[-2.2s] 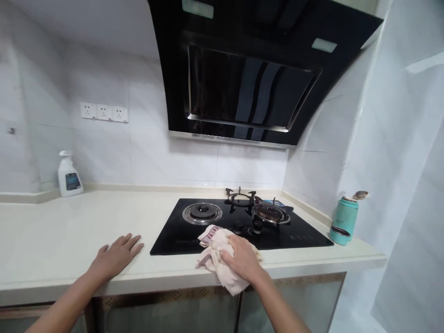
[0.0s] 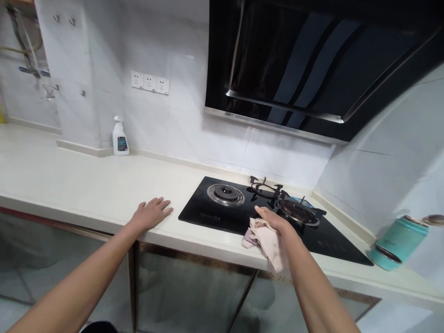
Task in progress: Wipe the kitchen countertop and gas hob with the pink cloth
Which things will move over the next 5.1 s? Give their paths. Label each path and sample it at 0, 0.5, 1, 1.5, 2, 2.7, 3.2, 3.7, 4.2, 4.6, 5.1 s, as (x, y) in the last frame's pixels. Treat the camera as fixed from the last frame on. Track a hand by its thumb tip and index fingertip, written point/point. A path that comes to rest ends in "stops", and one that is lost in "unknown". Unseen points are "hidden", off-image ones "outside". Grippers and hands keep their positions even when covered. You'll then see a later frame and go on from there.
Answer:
pink cloth: (266, 242) (250, 253) (236, 213) (231, 221) (211, 233) (333, 265) (235, 248) (190, 238) (210, 241) (204, 239) (123, 228)
left hand: (169, 210)/(170, 203) (170, 210)/(172, 205) (168, 211)/(169, 205) (169, 211)/(170, 205) (166, 210)/(169, 205) (170, 210)/(169, 205) (170, 210)/(170, 206) (173, 202)/(173, 196) (245, 244)/(236, 225) (231, 232)/(223, 213) (147, 215)/(139, 207)
right hand: (254, 207)/(258, 207) (244, 226)/(241, 227) (238, 190)/(241, 189) (216, 213)/(225, 206) (201, 231)/(203, 219) (325, 251)/(327, 249) (230, 239)/(235, 236) (218, 216)/(216, 212) (250, 231)/(246, 226) (248, 236)/(247, 230) (247, 238)/(247, 230)

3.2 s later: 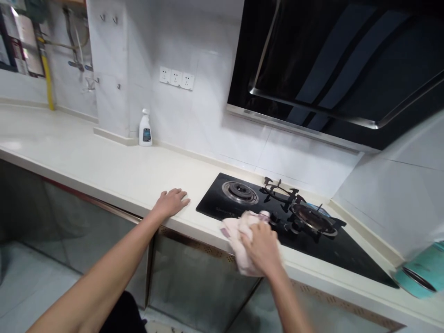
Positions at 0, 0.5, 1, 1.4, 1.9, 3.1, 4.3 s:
pink cloth: (248, 242) (207, 227) (225, 233) (219, 230) (148, 209) (219, 214) (231, 248)
left hand: (188, 199)/(187, 195) (192, 192)/(192, 186) (258, 240)/(250, 222) (245, 227)/(237, 208) (168, 201)/(161, 193) (237, 209)/(233, 200) (250, 270)/(247, 242)
right hand: (243, 233)/(248, 231) (235, 210)/(232, 206) (264, 229)/(258, 224) (261, 233)/(259, 228) stops

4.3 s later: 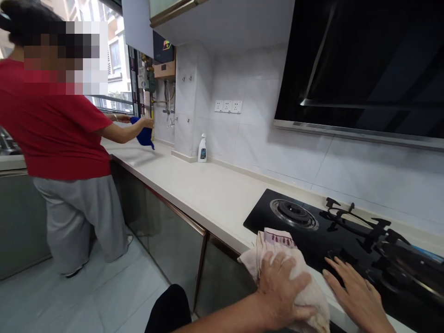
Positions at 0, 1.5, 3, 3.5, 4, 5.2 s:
pink cloth: (283, 275) (279, 272) (288, 278) (213, 230) (239, 247) (261, 262)
left hand: (310, 314)/(305, 274) (305, 305)/(301, 272) (313, 318)/(312, 280) (223, 240)/(223, 221) (254, 260)/(250, 237) (247, 220)/(249, 216)
right hand: (325, 274)/(325, 261) (324, 267)/(322, 257) (327, 267)/(322, 258) (324, 268)/(322, 259) (323, 267)/(321, 258) (250, 264)/(254, 236)

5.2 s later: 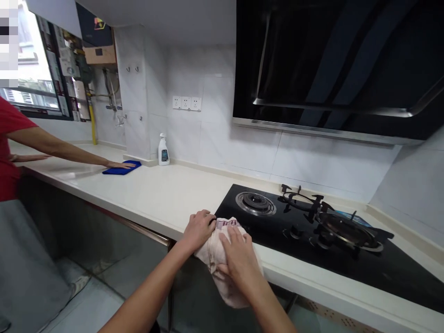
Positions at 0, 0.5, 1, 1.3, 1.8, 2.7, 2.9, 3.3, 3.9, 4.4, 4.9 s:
pink cloth: (229, 259) (259, 268) (379, 313) (300, 285) (262, 266) (367, 288) (368, 290) (303, 273) (236, 241) (259, 254) (387, 307)
left hand: (214, 220)/(216, 216) (215, 219)/(215, 217) (207, 238)/(211, 231) stops
right hand: (220, 264)/(221, 234) (257, 275)/(259, 252) (400, 315)/(387, 295) (302, 275)/(302, 266) (261, 268)/(260, 259) (356, 249)/(361, 254) (344, 253)/(352, 256) (291, 248)/(293, 249) (213, 240)/(217, 230) (244, 267)/(246, 244) (376, 297)/(376, 288)

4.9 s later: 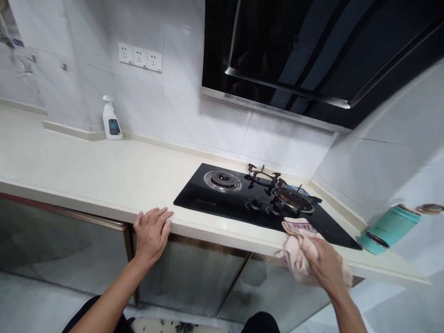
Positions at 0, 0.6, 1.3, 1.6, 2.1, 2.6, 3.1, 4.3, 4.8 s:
pink cloth: (309, 252) (284, 249) (197, 222) (203, 225) (266, 241) (311, 253) (303, 238) (254, 229) (222, 226)
right hand: (303, 246)/(304, 240) (278, 235)/(280, 237) (176, 237)/(179, 216) (188, 242)/(187, 220) (253, 254)/(255, 234) (302, 253)/(305, 240) (299, 217)/(302, 218) (234, 216)/(244, 215) (206, 217)/(210, 216)

